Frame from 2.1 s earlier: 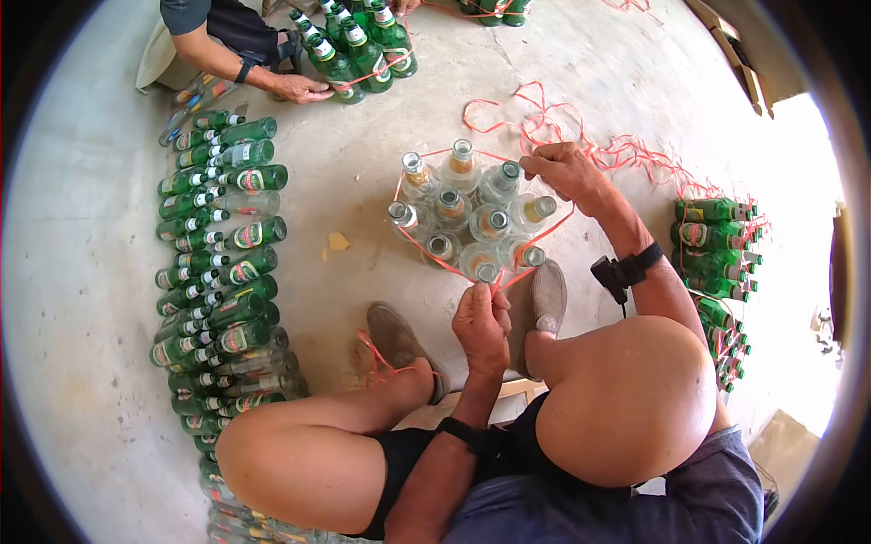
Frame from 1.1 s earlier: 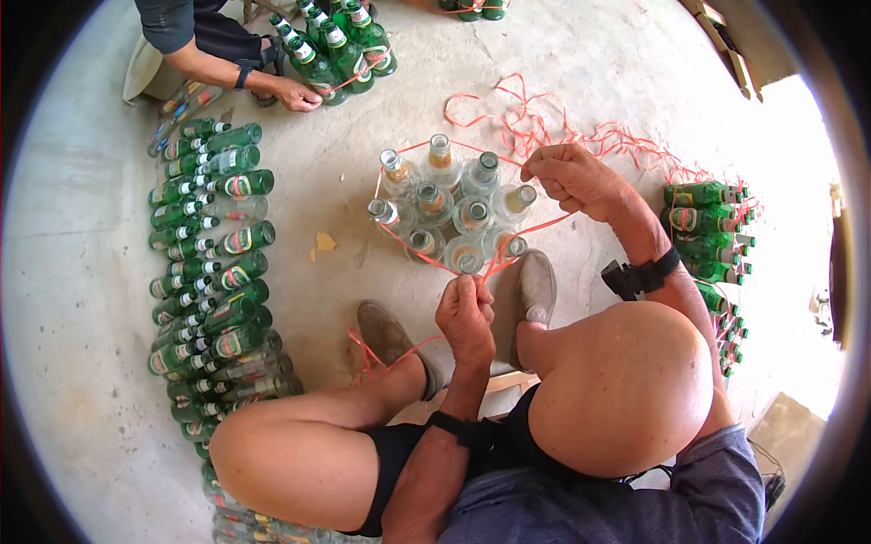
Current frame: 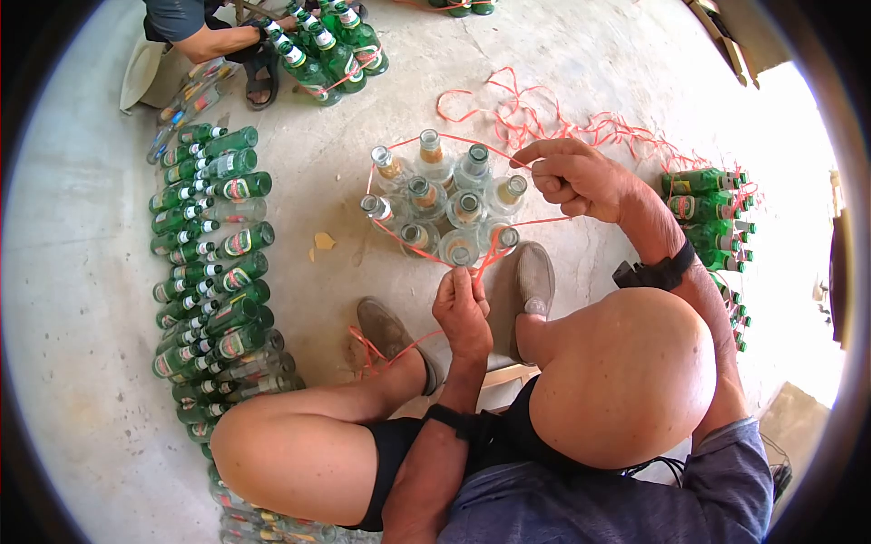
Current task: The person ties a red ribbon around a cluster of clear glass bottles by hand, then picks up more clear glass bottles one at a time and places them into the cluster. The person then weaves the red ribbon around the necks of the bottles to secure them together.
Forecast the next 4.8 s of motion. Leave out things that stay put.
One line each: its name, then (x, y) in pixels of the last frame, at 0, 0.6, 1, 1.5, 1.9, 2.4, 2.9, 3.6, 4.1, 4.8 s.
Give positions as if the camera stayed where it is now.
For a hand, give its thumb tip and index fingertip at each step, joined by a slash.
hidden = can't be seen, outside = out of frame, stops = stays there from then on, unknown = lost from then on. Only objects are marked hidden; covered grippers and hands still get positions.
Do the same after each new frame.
left hand: (458, 267)/(474, 277) (462, 267)/(477, 277) (460, 266)/(478, 278) (456, 267)/(472, 274) (456, 267)/(471, 272) (455, 268)/(473, 270) (462, 269)/(477, 268) (517, 259)/(493, 232) (515, 253)/(499, 231) (516, 248)/(502, 230)
right hand: (541, 175)/(517, 167) (544, 156)/(517, 146) (539, 174)/(519, 168) (544, 181)/(529, 176) (537, 199)/(534, 191) (539, 221)/(540, 217) (544, 225)/(546, 224) (545, 235)/(545, 233) (544, 242)/(545, 242) (537, 253)/(543, 252)

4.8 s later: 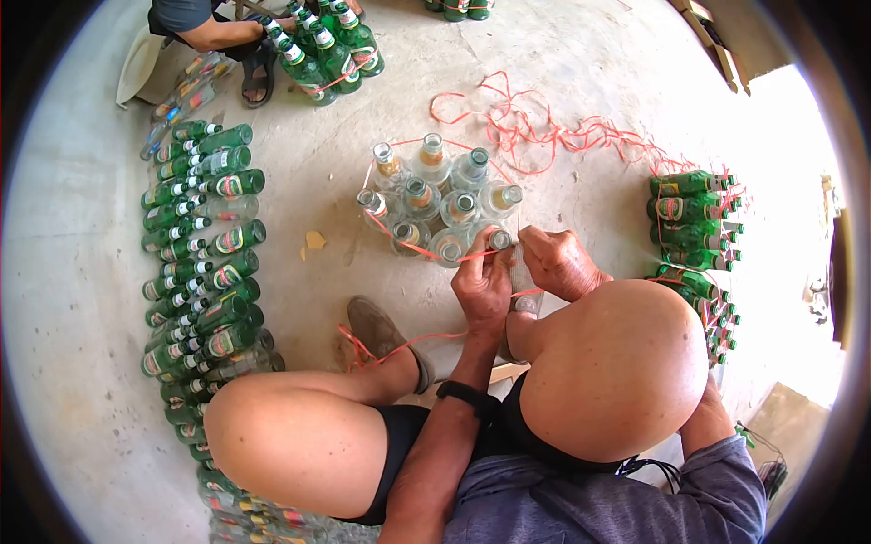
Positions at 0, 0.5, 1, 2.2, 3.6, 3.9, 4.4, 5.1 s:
right hand: (529, 249)/(535, 248) (526, 255)/(534, 253) (527, 257)/(533, 256) (516, 268)/(519, 266) (478, 234)/(491, 221) (496, 217)/(506, 212) (521, 229)/(531, 228) (517, 270)/(513, 272)

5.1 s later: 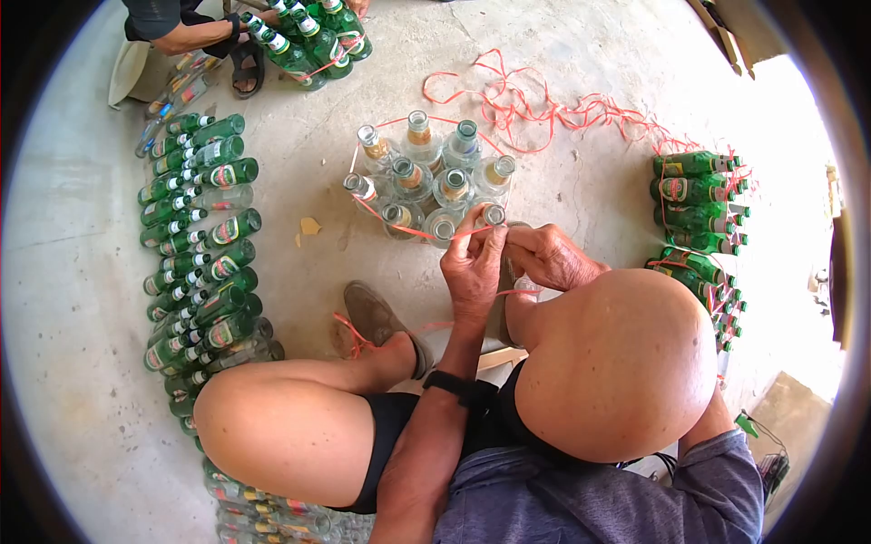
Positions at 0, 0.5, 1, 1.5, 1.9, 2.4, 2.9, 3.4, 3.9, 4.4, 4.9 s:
left hand: (500, 228)/(485, 204) (498, 238)/(495, 234) (474, 240)/(473, 235) (463, 240)/(458, 238) (455, 239)/(455, 248) (455, 239)/(460, 245) (458, 237)/(469, 240) (462, 234)/(479, 246) (467, 233)/(477, 241) (470, 231)/(480, 241) (472, 230)/(479, 227)
right hand: (512, 252)/(508, 253) (499, 275)/(492, 276) (517, 245)/(506, 238) (478, 219)/(481, 220) (487, 220)/(482, 226) (490, 221)/(483, 228) (476, 223)/(463, 224) (491, 207)/(490, 206) (476, 203)/(476, 200) (476, 199)/(480, 195) (475, 195)/(484, 194)

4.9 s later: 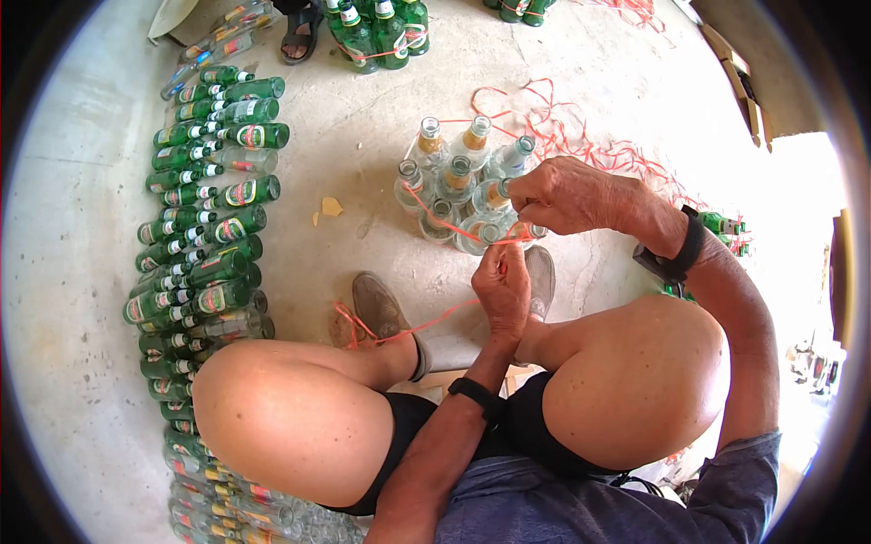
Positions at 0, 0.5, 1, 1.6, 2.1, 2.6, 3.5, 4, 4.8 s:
left hand: (513, 242)/(517, 240) (514, 242)/(518, 244) (513, 242)/(519, 247) (515, 245)/(524, 251) (517, 243)/(526, 250) (515, 246)/(525, 256) (499, 253)/(511, 266) (493, 258)/(503, 274) (495, 278)/(491, 293)
right hand: (532, 209)/(539, 210) (519, 207)/(518, 211) (504, 182)/(502, 182) (504, 177)/(500, 174) (495, 177)/(495, 170) (492, 172)/(493, 168) (513, 173)/(506, 177) (519, 195)/(504, 178) (510, 205)/(498, 185)

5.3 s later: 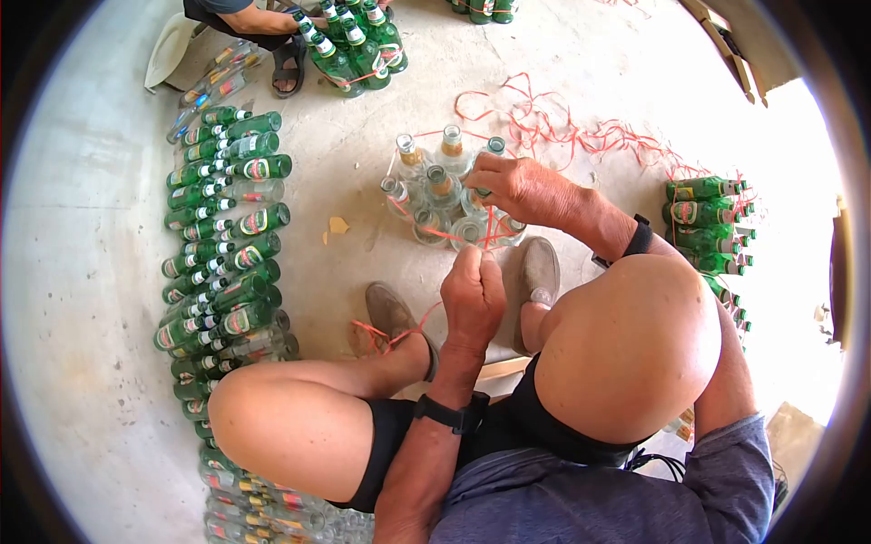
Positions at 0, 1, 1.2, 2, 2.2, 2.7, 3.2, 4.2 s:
red ribbon: (489, 239) (482, 245) (481, 245) (486, 244) (497, 239) (481, 232) (483, 229) (473, 232)
left hand: (485, 258)/(485, 271) (480, 265)/(477, 279) (479, 266)/(475, 279) (476, 256)/(471, 272) (478, 224)/(473, 242) (456, 181)/(455, 196) (453, 184)/(450, 197) (454, 189)/(448, 193)
right hand: (486, 203)/(478, 186) (504, 216)/(474, 191) (502, 215)/(474, 190) (498, 220)/(477, 195) (499, 220)/(478, 195) (495, 228)/(479, 195) (487, 231)/(476, 198) (469, 211)/(471, 198)

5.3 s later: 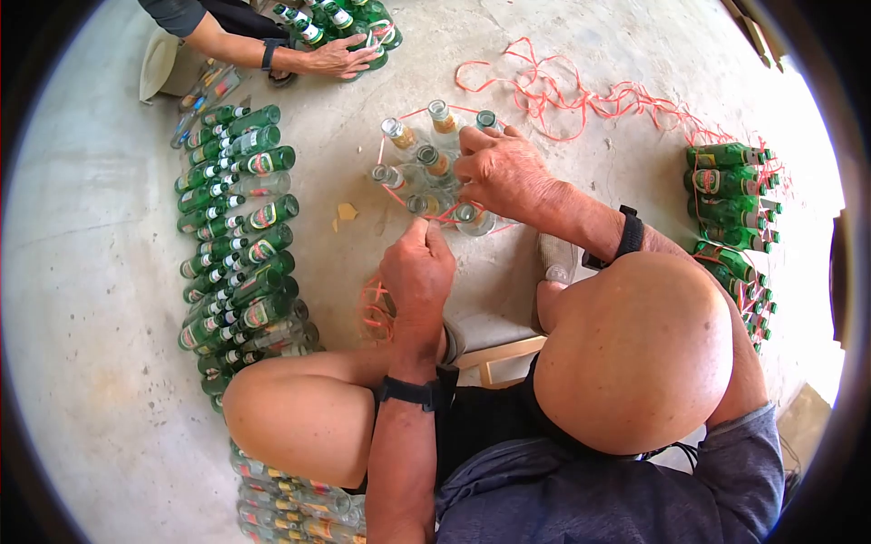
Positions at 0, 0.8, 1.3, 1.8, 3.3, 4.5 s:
red ribbon: (446, 219) (443, 222) (450, 217) (442, 217) (444, 215) (455, 191)
left hand: (434, 222)/(429, 237) (428, 232)/(425, 255) (440, 224)/(443, 238) (446, 214)/(453, 230) (441, 207)/(455, 211) (449, 201)/(456, 201)
right hand: (467, 195)/(474, 181) (468, 188)/(463, 174) (473, 183)/(450, 178) (454, 206)/(445, 216) (438, 200)/(447, 196) (458, 162)/(455, 161)

